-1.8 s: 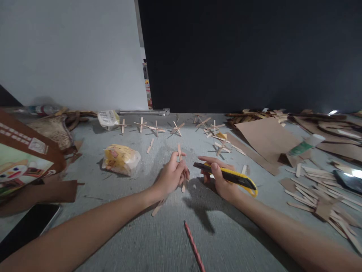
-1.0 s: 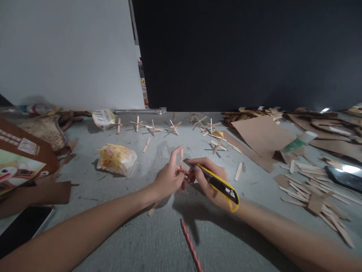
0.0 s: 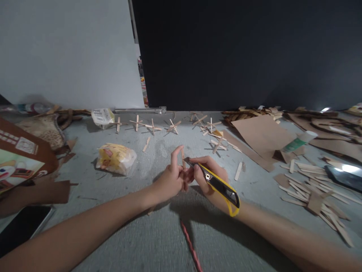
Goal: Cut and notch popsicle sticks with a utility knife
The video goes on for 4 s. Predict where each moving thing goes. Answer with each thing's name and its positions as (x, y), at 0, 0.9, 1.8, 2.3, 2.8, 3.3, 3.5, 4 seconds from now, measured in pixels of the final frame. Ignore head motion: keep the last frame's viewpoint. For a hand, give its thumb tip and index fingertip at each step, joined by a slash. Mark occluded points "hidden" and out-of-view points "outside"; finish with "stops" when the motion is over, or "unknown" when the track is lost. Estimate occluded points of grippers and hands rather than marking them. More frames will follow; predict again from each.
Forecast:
yellow and black utility knife: (216, 184) (205, 195) (216, 202) (191, 171) (196, 158) (196, 165) stops
wooden popsicle stick: (184, 159) (184, 161) (182, 157) (173, 154) (179, 152) (185, 156) stops
left hand: (190, 174)/(183, 147) (188, 178)/(183, 148) (187, 167)/(184, 152) (176, 151)/(173, 161) (183, 154)/(184, 164) (185, 162)/(186, 170) (186, 164)/(189, 169) (180, 170)/(183, 173)
right hand: (193, 167)/(190, 164) (187, 176)/(182, 171) (197, 180)/(186, 178) (198, 161)/(190, 164) (193, 159)/(192, 161) (192, 163)/(195, 168) (192, 164)/(196, 168) (195, 167)/(196, 174)

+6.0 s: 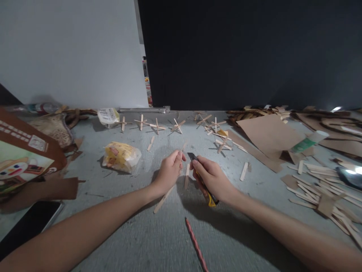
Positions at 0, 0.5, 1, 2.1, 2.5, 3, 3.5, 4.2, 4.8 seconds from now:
yellow and black utility knife: (204, 184) (203, 155) (203, 168) (205, 165) (207, 163) (209, 171) (210, 174) (204, 188) (201, 188)
wooden popsicle stick: (183, 150) (185, 151) (186, 152) (192, 154) (184, 150) (187, 150) (190, 153) stops
left hand: (182, 152)/(183, 162) (186, 155)/(189, 160) (187, 157)/(186, 167) (191, 164)/(192, 170) (188, 154)/(187, 151) (187, 158)/(190, 151) (188, 161)/(192, 155) (188, 157)/(187, 160) (188, 155)/(186, 160)
right hand: (190, 161)/(192, 172) (198, 154)/(195, 158) (196, 166)/(195, 163) (193, 162)/(194, 165) (194, 160)/(197, 163) (196, 161)/(197, 170) (196, 163)/(198, 173) (189, 163)/(191, 172) (190, 161)/(188, 167)

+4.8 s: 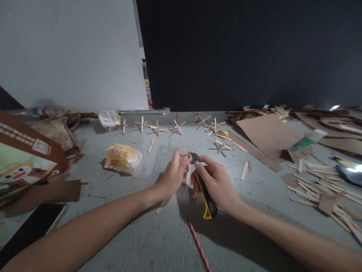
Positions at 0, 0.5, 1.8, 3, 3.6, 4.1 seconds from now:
yellow and black utility knife: (203, 188) (207, 189) (196, 173) stops
wooden popsicle stick: (188, 154) (191, 153) (190, 160) (192, 163) stops
left hand: (190, 156)/(187, 161) (190, 158)/(188, 162) (185, 162)/(186, 168) stops
right hand: (191, 162)/(189, 167) (192, 162)/(190, 171) (200, 171)/(197, 170) (201, 173)/(201, 176) (208, 175)/(201, 175) (207, 175)/(199, 173)

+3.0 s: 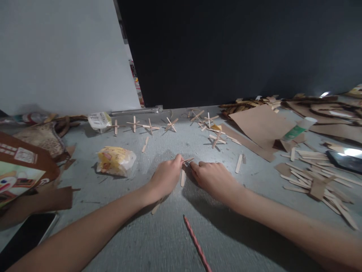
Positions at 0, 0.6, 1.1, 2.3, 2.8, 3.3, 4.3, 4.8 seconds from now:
yellow and black utility knife: (193, 172) (193, 172) (193, 172) (192, 172) (193, 172) (190, 172) (204, 184) (208, 182)
wooden popsicle stick: (187, 161) (188, 160) (187, 159) (187, 159) (187, 159) (186, 157) (186, 153) (184, 153)
left hand: (182, 163)/(183, 168) (182, 163)/(183, 166) (182, 162)/(182, 165) (182, 162)/(183, 166) (182, 161)/(182, 166) (181, 160)/(185, 159) (181, 156)/(188, 153) (178, 156)/(185, 153)
right hand: (196, 170)/(196, 173) (203, 172)/(196, 171) (202, 172)/(194, 170) (201, 171)/(197, 171) (201, 171)/(194, 169) (191, 167)/(192, 164) (179, 164)/(186, 167) (180, 168)/(188, 169)

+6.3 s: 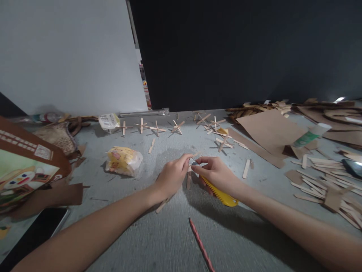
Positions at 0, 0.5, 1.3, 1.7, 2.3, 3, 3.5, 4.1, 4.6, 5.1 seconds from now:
yellow and black utility knife: (214, 188) (214, 188) (209, 189) (209, 192) (212, 192) (208, 195) (215, 189) (214, 190) (212, 191) (214, 176)
left hand: (188, 161)/(194, 157) (188, 162)/(195, 157) (189, 157)/(190, 161) (190, 157)/(187, 164) stops
right hand: (189, 167)/(192, 171) (189, 168)/(191, 171) (184, 166)/(188, 170) (184, 170)/(188, 174) (184, 171)/(189, 175) (183, 171)/(185, 176) (188, 172)/(192, 176) (186, 171)/(191, 175) (186, 171)/(189, 175) (192, 159)/(199, 161)

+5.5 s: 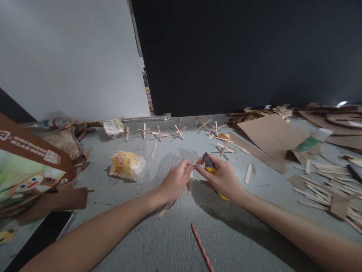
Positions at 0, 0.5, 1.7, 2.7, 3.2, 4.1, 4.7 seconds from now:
yellow and black utility knife: (214, 175) (211, 173) (214, 184) (206, 174) stops
wooden popsicle stick: (193, 166) (194, 166) (185, 155) (195, 162) (196, 163) (195, 168) (195, 169)
left hand: (193, 164)/(193, 173) (193, 165)/(192, 174) (186, 155)/(189, 160) (191, 165)/(197, 167) (191, 171)/(198, 166) (190, 177)/(198, 176) (189, 176)/(195, 176)
right hand: (192, 166)/(199, 167) (195, 168)/(197, 170) (194, 167)/(199, 166) (200, 171)/(202, 175) (200, 172)/(202, 177) (200, 173)/(202, 180) (199, 174)/(204, 180)

